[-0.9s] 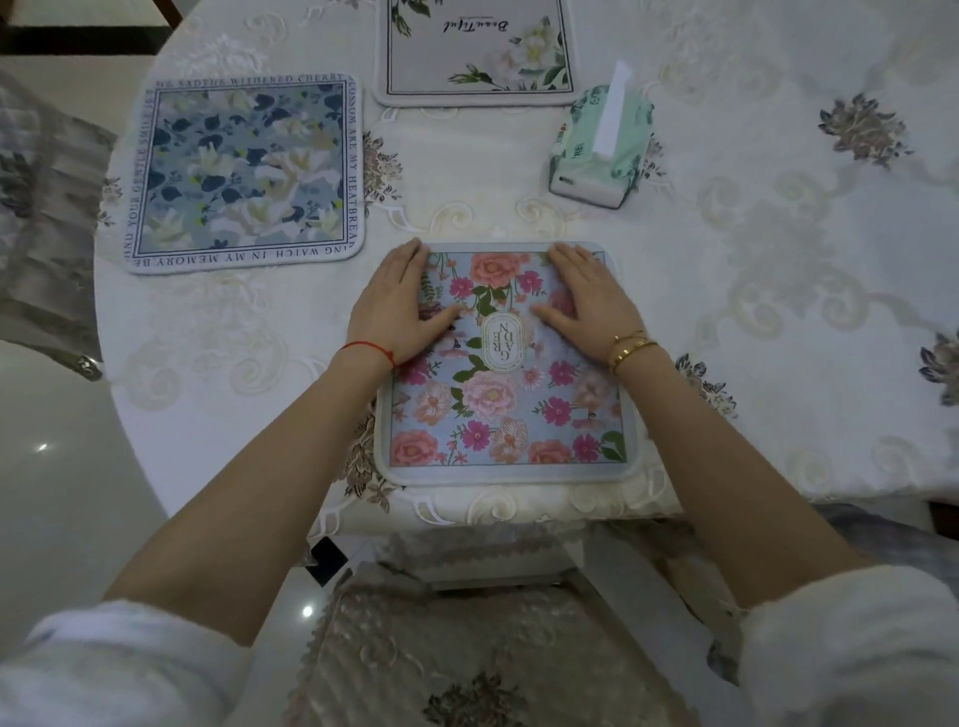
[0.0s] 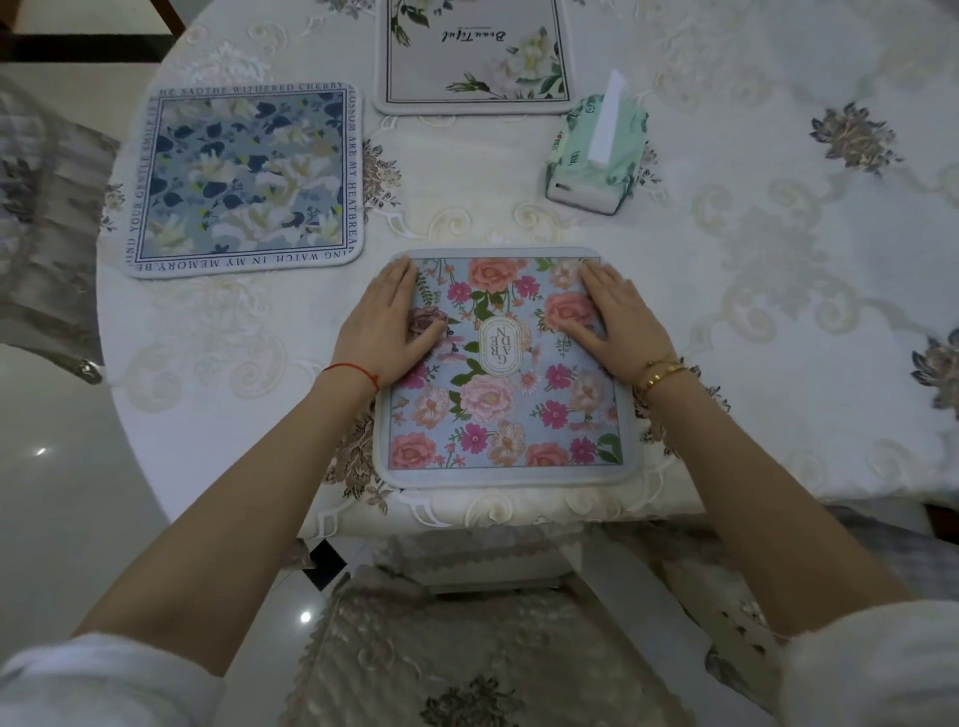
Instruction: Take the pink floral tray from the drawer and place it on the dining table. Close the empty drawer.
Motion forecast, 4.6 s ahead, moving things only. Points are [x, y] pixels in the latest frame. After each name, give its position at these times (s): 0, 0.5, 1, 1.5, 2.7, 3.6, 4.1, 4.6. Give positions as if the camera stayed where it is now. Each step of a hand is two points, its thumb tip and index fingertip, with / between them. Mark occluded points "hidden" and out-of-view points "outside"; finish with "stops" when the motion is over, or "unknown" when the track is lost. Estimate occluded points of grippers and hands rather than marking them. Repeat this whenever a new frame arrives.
left hand: [442, 319]/[409, 261] [450, 400]/[418, 338] [470, 445]/[440, 382] [423, 490]/[408, 432] outside outside outside unknown
right hand: [561, 320]/[586, 266] [546, 402]/[563, 346] [519, 458]/[538, 393] [610, 486]/[625, 434] outside outside unknown

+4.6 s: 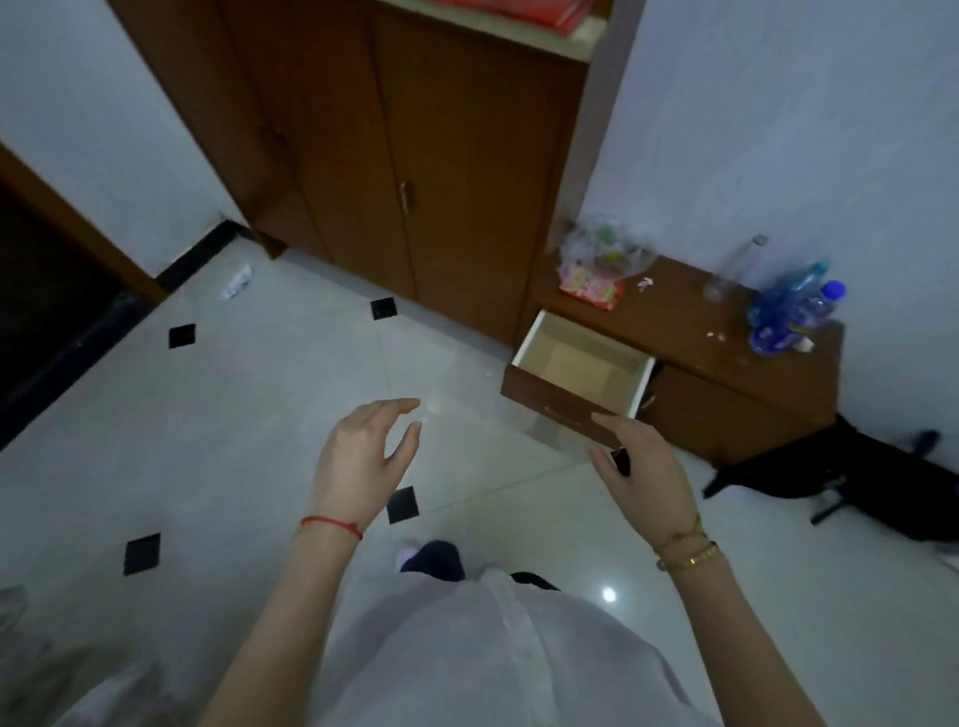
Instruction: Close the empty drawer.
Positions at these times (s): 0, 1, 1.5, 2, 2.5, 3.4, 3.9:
wooden drawer with white sides: [575, 381] [575, 381] [575, 381] [575, 381] [574, 380] [584, 357] [586, 351]
left hand: [412, 427]/[413, 408] [534, 286]/[541, 273] [547, 323]/[554, 311] [537, 385]/[538, 377] [541, 381]/[546, 372] [554, 352]/[557, 342] [560, 339]/[564, 327]
right hand: [590, 449]/[594, 419] [641, 346]/[651, 330] [640, 373]/[646, 367] [589, 409]/[595, 402] [593, 405]/[597, 398] [602, 372]/[610, 367] [602, 361]/[614, 351]

